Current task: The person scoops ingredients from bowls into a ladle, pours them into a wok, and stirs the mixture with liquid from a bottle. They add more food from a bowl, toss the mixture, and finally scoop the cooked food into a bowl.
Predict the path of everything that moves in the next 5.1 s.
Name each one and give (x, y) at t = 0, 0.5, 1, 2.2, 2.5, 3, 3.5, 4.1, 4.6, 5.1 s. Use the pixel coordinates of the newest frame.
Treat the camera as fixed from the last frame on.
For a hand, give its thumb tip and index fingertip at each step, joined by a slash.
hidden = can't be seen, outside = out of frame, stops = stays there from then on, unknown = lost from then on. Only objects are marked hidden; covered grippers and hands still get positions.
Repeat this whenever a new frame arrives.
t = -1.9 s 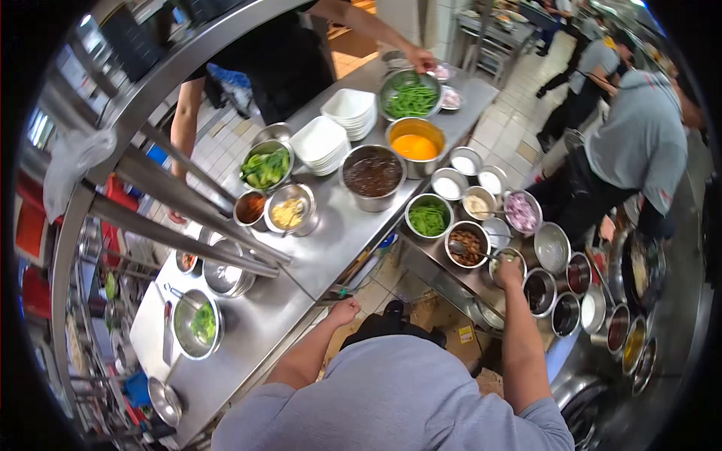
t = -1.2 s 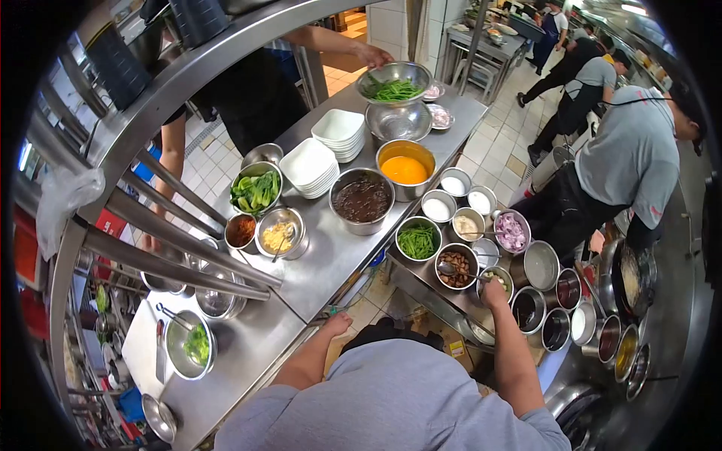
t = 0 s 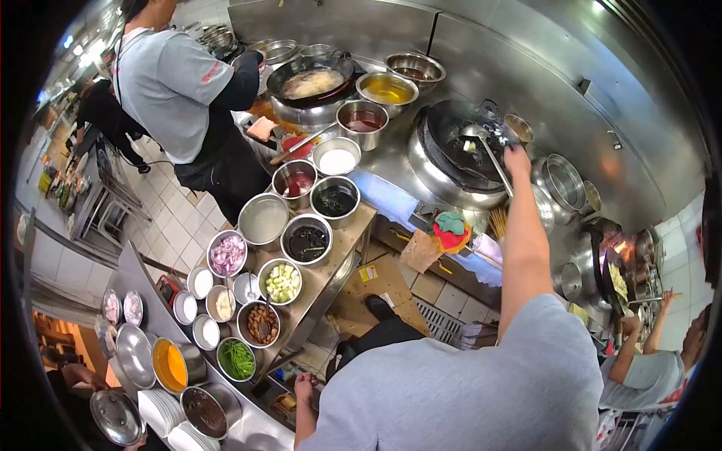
long steel ladle with wooden handle: (492, 158) (488, 138) (355, 186) (390, 175) (481, 164) (504, 156) (484, 183) stops
large steel serving spoon: (266, 319) (266, 319) (266, 319) (266, 319) (266, 319) (266, 319) (266, 319) (258, 323) (268, 319) (282, 306)
left hand: (309, 369)/(309, 371) (317, 376)/(319, 379) (323, 372)/(324, 374) (317, 373)/(318, 375) (311, 371)/(312, 374) (310, 378)/(311, 380) (313, 384)/(315, 385) (340, 414)/(343, 414) (337, 412)/(339, 412) (326, 403)/(328, 406)
right hand: (506, 143)/(512, 144) (485, 169)/(483, 173) (399, 225)/(387, 224) (434, 203)/(413, 202) (481, 206)/(479, 200) (505, 198)/(508, 192) (355, 241)/(355, 235) (249, 315)/(255, 316) (256, 314)/(258, 321) (288, 289)/(284, 296)

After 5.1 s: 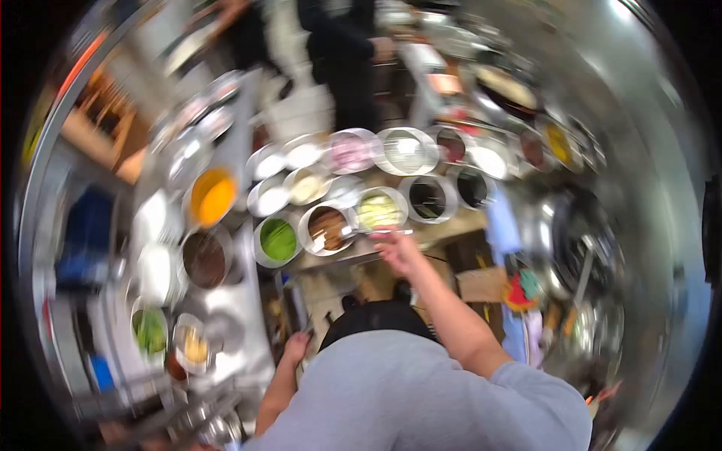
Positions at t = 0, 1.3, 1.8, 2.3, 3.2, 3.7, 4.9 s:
long steel ladle with wooden handle: (584, 274) (584, 274) hidden hidden (559, 393) (478, 447) (597, 367)
large steel serving spoon: (363, 231) (325, 240) (325, 240) hidden hidden hidden hidden
right hand: (389, 223)/(377, 225) (387, 244)/(381, 235) unknown

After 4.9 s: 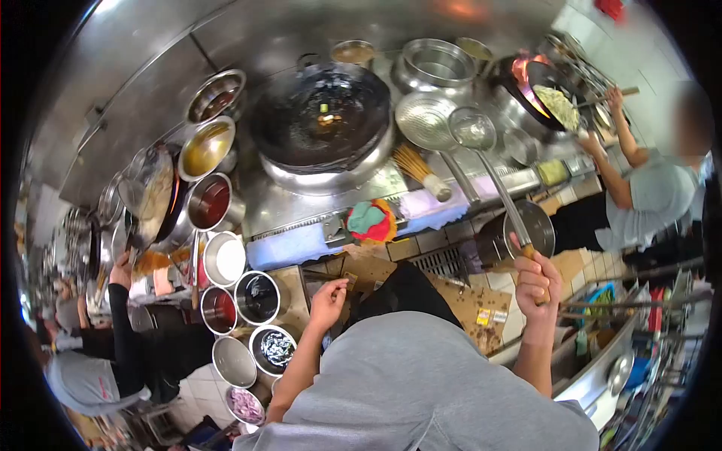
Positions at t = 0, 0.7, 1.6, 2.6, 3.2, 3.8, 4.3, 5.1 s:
long steel ladle with wooden handle: (496, 180) (359, 121) (374, 111) (527, 207) (544, 277) (425, 183) (312, 351) (340, 402)
left hand: (344, 286)/(346, 278) (322, 293)/(323, 283) (341, 157)/(336, 160) (355, 309)/(354, 309) (375, 284)/(376, 284) (353, 302)/(353, 302) (336, 430)/(330, 425) unknown
right hand: (539, 252)/(515, 234) (387, 144)/(392, 142) (419, 132)/(405, 134) (558, 284)/(541, 265) (521, 314)/(530, 305) (489, 289)/(467, 273) (416, 305)/(389, 294) (399, 341)/(377, 333)

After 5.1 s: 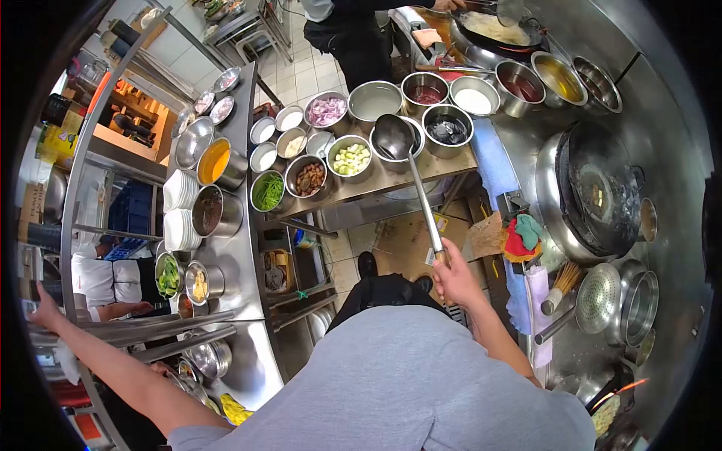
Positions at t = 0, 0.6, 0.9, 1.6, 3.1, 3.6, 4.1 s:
long steel ladle with wooden handle: (419, 186) (582, 177) (610, 236) (614, 260) (570, 208) (467, 155) (463, 169)
dark squeeze bottle with red cap and yellowish top: hidden hidden hidden (599, 175) (39, 200) hidden hidden
right hand: (437, 261)/(441, 239) (556, 272)/(565, 251) (588, 278)/(602, 270) (585, 306)/(588, 293) (554, 268)/(544, 253) (476, 234)/(484, 212) (473, 231)/(485, 212)

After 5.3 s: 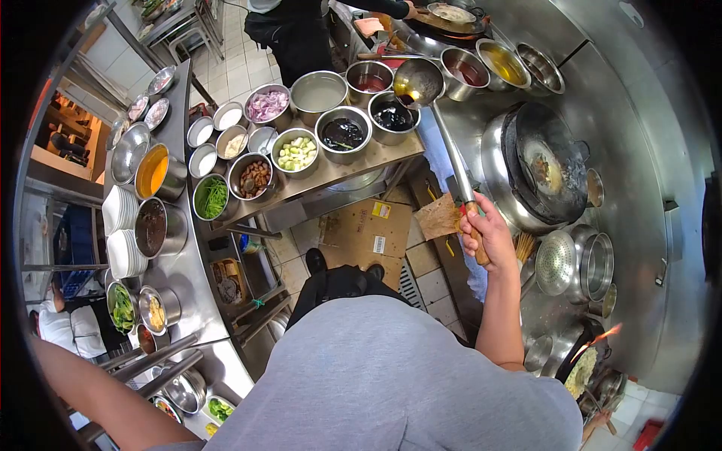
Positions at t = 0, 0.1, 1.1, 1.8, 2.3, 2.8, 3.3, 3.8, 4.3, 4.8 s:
long steel ladle with wooden handle: (447, 140) (446, 142) (569, 206) (587, 219) (572, 208) (565, 213) (500, 204) (366, 194) (192, 248) (190, 288)
dark sauce squeeze bottle with red cap: hidden hidden (195, 85) (555, 146) (563, 143) outside hidden hidden hidden hidden
right hand: (470, 209)/(468, 191) (473, 208)/(465, 192) (549, 228)/(556, 224) (571, 271)/(570, 257) (556, 233)/(559, 229) (550, 233)/(553, 225) (543, 247)/(536, 248) (467, 291)/(440, 281) (232, 308)/(227, 310) (246, 237)/(250, 247)

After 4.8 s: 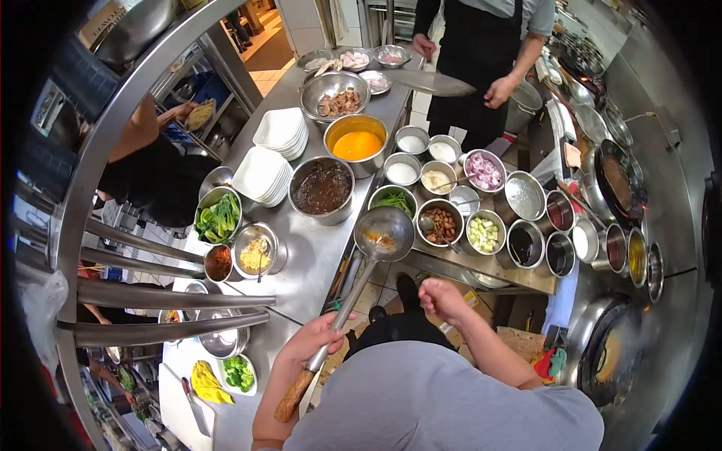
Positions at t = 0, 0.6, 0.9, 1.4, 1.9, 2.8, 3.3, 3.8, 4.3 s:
long steel ladle with wooden handle: (355, 291) (390, 249) (395, 236) (396, 227) (399, 210) (405, 200) (394, 223) (372, 266) (389, 230)
small steel seasoning spoon: (448, 184) (445, 180) (443, 178) (450, 176) (447, 169) (451, 144) (433, 161) (408, 175) (450, 167)
left hand: (346, 329)/(356, 316) (382, 293)/(388, 278) (393, 276)/(394, 266) (396, 262)/(396, 252) (402, 241)/(403, 233) (410, 224)/(409, 218) (386, 259)/(391, 251) (374, 306)/(375, 294) (392, 255)/(396, 244)
right hand: (424, 281)/(422, 292) (459, 161)/(463, 163) (450, 175)/(448, 173) (466, 169)/(463, 169) (474, 161)/(468, 162) (478, 145)/(472, 146) (451, 152)/(445, 152) (419, 168)/(416, 168) (472, 160)/(468, 162)

